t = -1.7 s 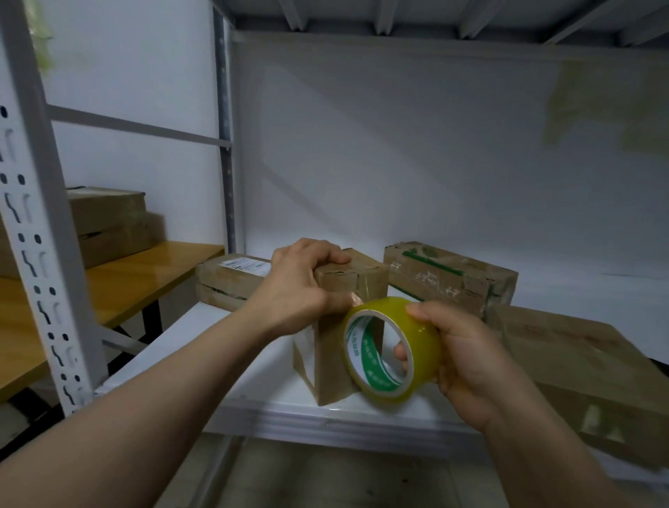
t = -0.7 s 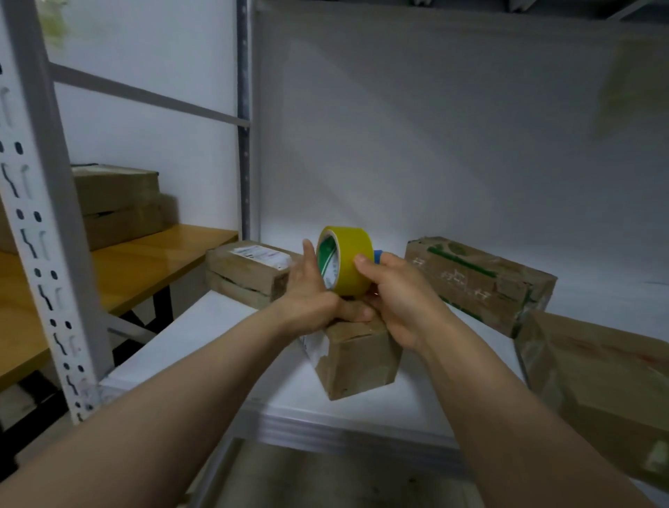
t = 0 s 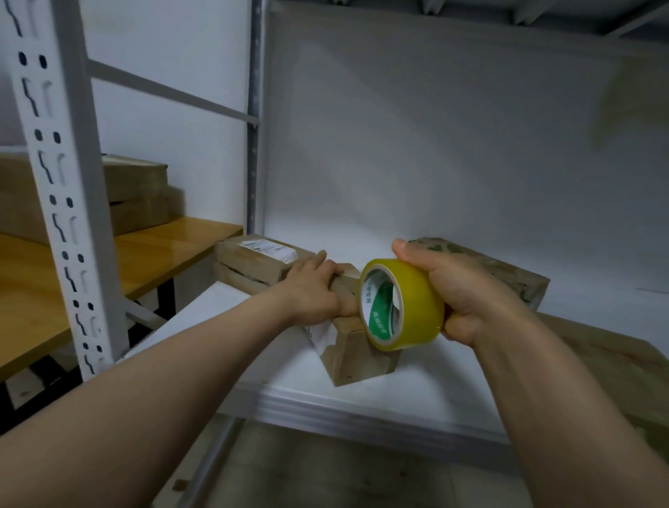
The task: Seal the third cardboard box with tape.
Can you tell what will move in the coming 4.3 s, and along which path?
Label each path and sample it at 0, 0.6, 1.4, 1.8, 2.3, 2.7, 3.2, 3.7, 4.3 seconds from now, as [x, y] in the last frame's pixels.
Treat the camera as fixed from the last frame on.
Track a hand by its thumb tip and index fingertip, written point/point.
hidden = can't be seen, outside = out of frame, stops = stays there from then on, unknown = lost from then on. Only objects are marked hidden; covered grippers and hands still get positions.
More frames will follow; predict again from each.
small brown cardboard box with label: [350, 335] [360, 344] [368, 332] [356, 304] [377, 320] [366, 313] [358, 309] [361, 299] [381, 276]
yellow packing tape roll: [401, 305] [392, 292] [413, 407] [419, 271] [400, 213] [429, 231] [405, 349] [373, 348] [363, 332]
left hand: [361, 305]/[343, 264] [365, 306]/[366, 310] [370, 353]/[390, 295] [367, 264]/[384, 264] [391, 289]/[378, 190] [387, 290]/[352, 204] [383, 280]/[381, 231] [379, 286]/[388, 242] [379, 280]/[366, 281]
right hand: [386, 241]/[383, 263] [403, 231]/[383, 269] [404, 349]/[399, 369] [436, 231]/[404, 237] [406, 166]/[392, 188] [424, 169]/[414, 180] [401, 291]/[396, 303] [369, 268]/[393, 217] [377, 261]/[390, 239]

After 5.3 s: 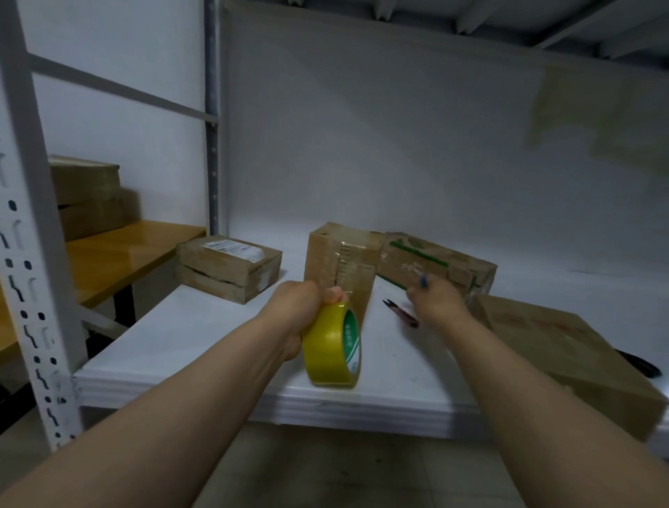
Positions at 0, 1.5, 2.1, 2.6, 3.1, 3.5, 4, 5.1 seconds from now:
small brown cardboard box with label: [343, 270] [343, 270] [343, 270] [342, 286] [336, 290] [357, 291] stops
yellow packing tape roll: [332, 344] [326, 339] [321, 340] [317, 343] [299, 357] [315, 370] [360, 374] [349, 347]
pink thread snips: [401, 313] [374, 298] [359, 306] [336, 240] [340, 237] [416, 303] [411, 370] [411, 370]
left hand: [345, 295]/[336, 293] [343, 291]/[347, 287] [341, 293]/[345, 290] [344, 303]/[341, 298] [324, 305]/[326, 305] [339, 308]/[336, 308] [364, 311]/[373, 309] [373, 344]/[347, 280]
right hand: [412, 283]/[413, 285] [382, 282]/[379, 317] [363, 298]/[375, 331] [332, 267]/[349, 228] [333, 282]/[347, 220] [418, 304]/[426, 304] [352, 307]/[365, 307] [360, 308]/[372, 309]

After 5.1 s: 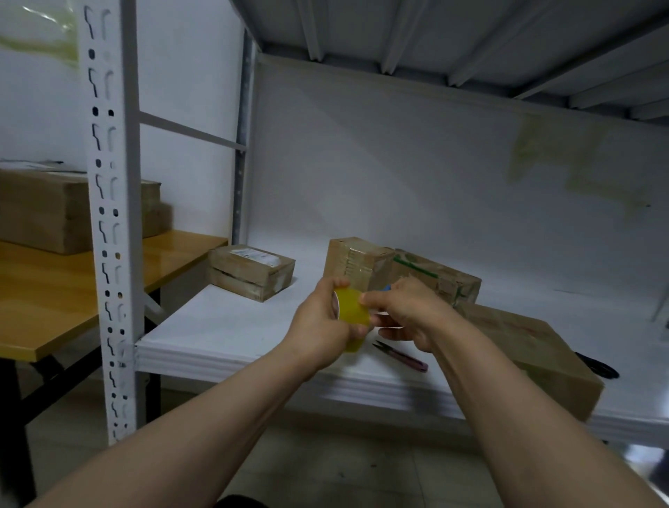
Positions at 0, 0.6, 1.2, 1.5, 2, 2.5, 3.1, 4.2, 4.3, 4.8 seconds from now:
small brown cardboard box with label: [358, 270] [358, 270] [364, 272] [366, 265] [358, 270] [366, 278] [352, 297] [343, 308] [333, 308] [326, 288]
yellow packing tape roll: [350, 314] [425, 330] [442, 336] stops
left hand: [368, 326]/[350, 278] [317, 278]/[312, 258] [320, 221]/[325, 243] [324, 228]/[335, 243] [329, 200]/[318, 232] [346, 219]/[326, 235] [363, 243]/[344, 247] [318, 259]/[303, 272] [313, 259]/[297, 275] [285, 228]/[289, 260]
right hand: [359, 299]/[368, 301] [421, 316]/[431, 322] [375, 238]/[373, 256] [378, 239]/[376, 256] [378, 243]/[377, 252] [362, 242]/[382, 240] [374, 272]/[360, 293] [376, 291]/[366, 275] [353, 289]/[347, 286] [306, 286]/[323, 268]

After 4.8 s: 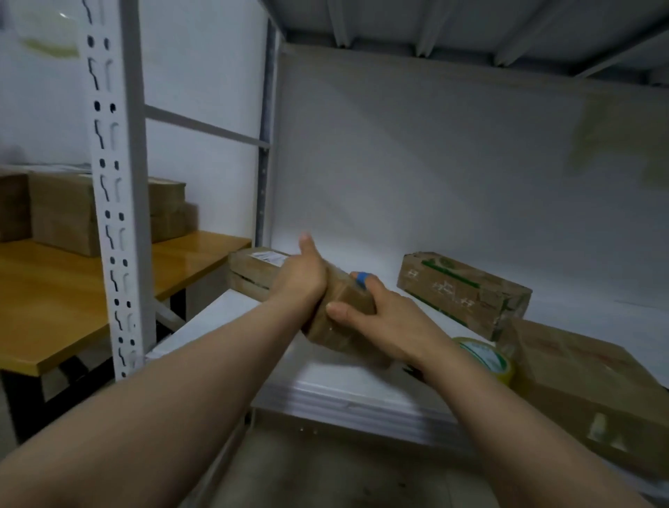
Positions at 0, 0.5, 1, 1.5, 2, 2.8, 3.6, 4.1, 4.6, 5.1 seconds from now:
small brown cardboard box with label: [345, 314] [351, 320] [354, 311] [354, 320] [372, 321] [343, 332] [351, 333] [361, 320] [360, 308] [373, 261]
left hand: [304, 231]/[309, 266] [372, 249]/[372, 214] [364, 213]/[344, 234] [361, 211]/[353, 249] [386, 239]/[365, 259] [285, 270]/[317, 296] [296, 243]/[322, 278] [318, 250]/[334, 287] [307, 253]/[341, 298] [382, 277]/[342, 227]
right hand: [325, 301]/[347, 277] [374, 252]/[358, 258] [385, 253]/[358, 277] [389, 272]/[365, 287] [398, 276]/[388, 285] [387, 298]/[375, 308] [328, 272]/[358, 285] [354, 266]/[348, 302] [398, 314]/[409, 281] [401, 303]/[428, 286]

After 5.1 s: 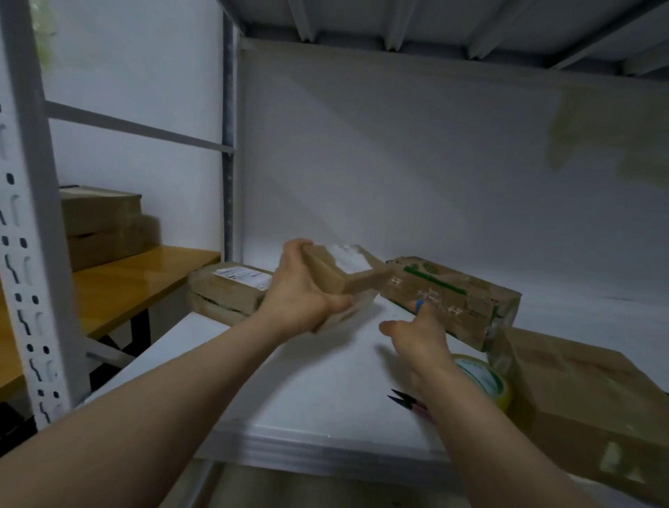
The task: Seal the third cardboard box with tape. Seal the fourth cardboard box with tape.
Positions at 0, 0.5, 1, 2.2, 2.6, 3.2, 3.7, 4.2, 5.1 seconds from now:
small brown cardboard box with label: [345, 281] [324, 277] [350, 282] [279, 264] stops
long cardboard box with green print: [453, 300] [453, 300] [453, 300] [453, 300] [453, 300] [439, 294] [365, 304] [345, 288] [353, 313]
left hand: [358, 295]/[312, 239] [337, 318]/[342, 277] [328, 283]/[341, 261] [372, 279]/[382, 272] [381, 306]/[391, 305] [358, 299]/[370, 294] [308, 262]/[292, 279] [288, 291]/[272, 291] [304, 327]/[293, 295]
right hand: [383, 321]/[411, 299] [371, 326]/[381, 312] [369, 326]/[368, 310] [380, 327]/[374, 317] [407, 302]/[411, 287] [459, 312]/[465, 288] [421, 304]/[405, 285] [419, 310]/[398, 281] [447, 306]/[431, 292]

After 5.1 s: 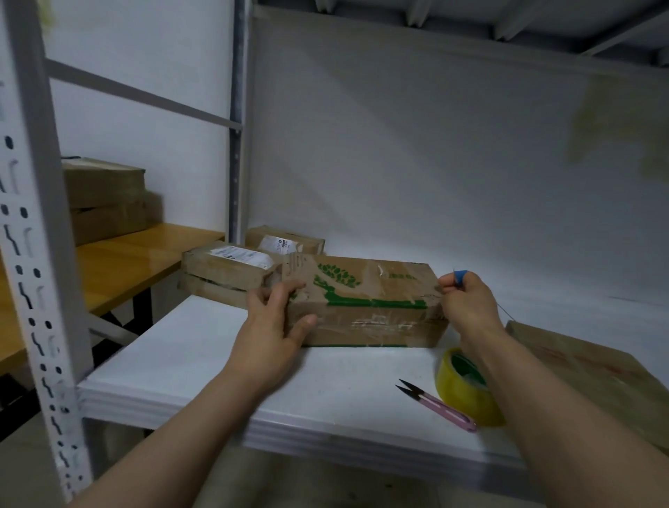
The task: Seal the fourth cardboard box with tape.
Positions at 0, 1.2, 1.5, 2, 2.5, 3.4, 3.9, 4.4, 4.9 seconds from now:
yellow packing tape roll: [467, 386] [467, 386] [467, 386] [467, 386] [467, 386] [467, 386] [464, 384] [423, 342] [391, 352]
long cardboard box with green print: [361, 302] [364, 307] [364, 308] [368, 315] [369, 317] [369, 320] [376, 321] [364, 325] [364, 325]
left hand: [311, 313]/[301, 281] [312, 297]/[309, 302] [305, 287]/[302, 272] [324, 289]/[305, 290] [321, 295]/[311, 277] [328, 304]/[310, 283] [334, 306]/[308, 285] [365, 289]/[364, 247] [380, 298]/[376, 295]
right hand: [457, 299]/[441, 284] [384, 281]/[378, 280] [383, 278]/[384, 293] [390, 279]/[380, 285] [317, 291]/[339, 300] [392, 284]/[407, 293] [473, 422]/[477, 379] [416, 344]/[419, 329] [388, 335]/[385, 329]

